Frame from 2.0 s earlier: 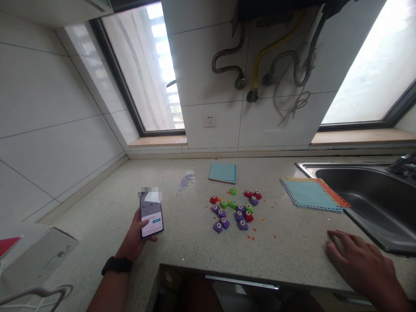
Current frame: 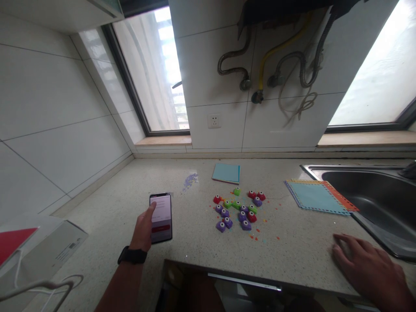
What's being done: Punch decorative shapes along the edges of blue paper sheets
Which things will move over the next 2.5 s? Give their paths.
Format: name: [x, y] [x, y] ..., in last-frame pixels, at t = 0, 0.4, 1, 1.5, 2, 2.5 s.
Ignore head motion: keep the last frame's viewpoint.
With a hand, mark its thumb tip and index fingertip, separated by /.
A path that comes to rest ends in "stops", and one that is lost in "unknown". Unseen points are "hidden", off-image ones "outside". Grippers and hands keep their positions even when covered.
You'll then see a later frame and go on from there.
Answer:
left hand: [158, 204]/[163, 206] [158, 205]/[164, 206] [170, 211]/[167, 207] [173, 214]/[168, 207] [166, 211]/[167, 208] [163, 208]/[169, 207]

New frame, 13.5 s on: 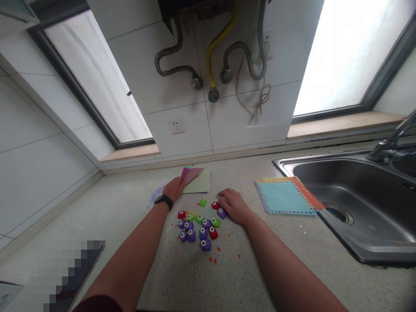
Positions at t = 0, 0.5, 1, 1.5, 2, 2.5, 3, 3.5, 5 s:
plain light blue paper sheet: [193, 177] [191, 178] hidden hidden hidden hidden [197, 181] [197, 183] [163, 194]
stack of multicolored paper: [194, 179] [195, 181] [196, 181] [196, 180] [196, 180] [199, 182] [200, 184] [197, 188] [192, 185]
left hand: [188, 185]/[186, 180] [194, 193]/[197, 187] [189, 190]/[188, 186] [189, 186]/[186, 184] [190, 184]/[188, 182] [190, 185]/[189, 173] [192, 188]/[191, 185] [192, 188]/[189, 187] [155, 200]/[154, 198]

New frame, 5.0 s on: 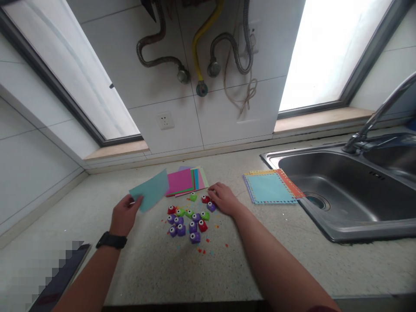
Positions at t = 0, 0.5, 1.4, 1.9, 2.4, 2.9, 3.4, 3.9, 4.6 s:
plain light blue paper sheet: [151, 191] [126, 231] [132, 272] [139, 264] [151, 248] [169, 257] [163, 227] [154, 221] [149, 216]
purple craft punch: [211, 206] hidden hidden hidden hidden hidden hidden [214, 203] [208, 197]
bunch of purple, green and red craft punches: [188, 221] [188, 221] [187, 206] [188, 202] [204, 197] stops
left hand: [143, 197]/[142, 195] [110, 252]/[111, 246] [116, 275]/[121, 260] [120, 272]/[128, 255] [133, 258]/[139, 237] [152, 273]/[159, 252] [167, 251]/[170, 262] [161, 239]/[168, 248] [160, 232]/[165, 239]
right hand: [209, 192]/[209, 192] [203, 203]/[200, 192] [176, 227]/[167, 222] [183, 218]/[177, 209] [210, 229]/[208, 221] [186, 269]/[188, 270] [184, 235]/[186, 236] [212, 200]/[213, 197] [203, 201]/[205, 192]

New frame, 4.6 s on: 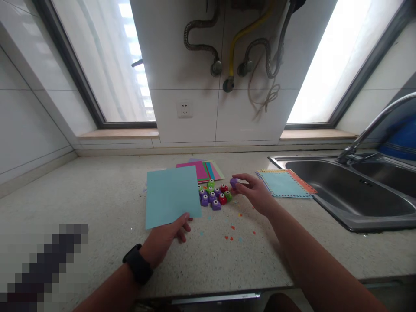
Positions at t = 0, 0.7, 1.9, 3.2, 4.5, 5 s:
plain light blue paper sheet: [173, 196] [166, 198] [163, 199] [166, 199] stops
purple craft punch: [235, 183] [200, 197] [199, 200] [198, 211] [196, 214] [196, 215]
left hand: [187, 213]/[190, 223] [185, 212]/[190, 223] [185, 212]/[188, 224] [187, 213]/[185, 224] [185, 215]/[182, 232] [186, 216]/[183, 231]
right hand: [235, 184]/[233, 178] [201, 197]/[199, 195] [200, 200]/[199, 199] [197, 212]/[196, 211] [193, 215]/[195, 219] [192, 216]/[198, 218]

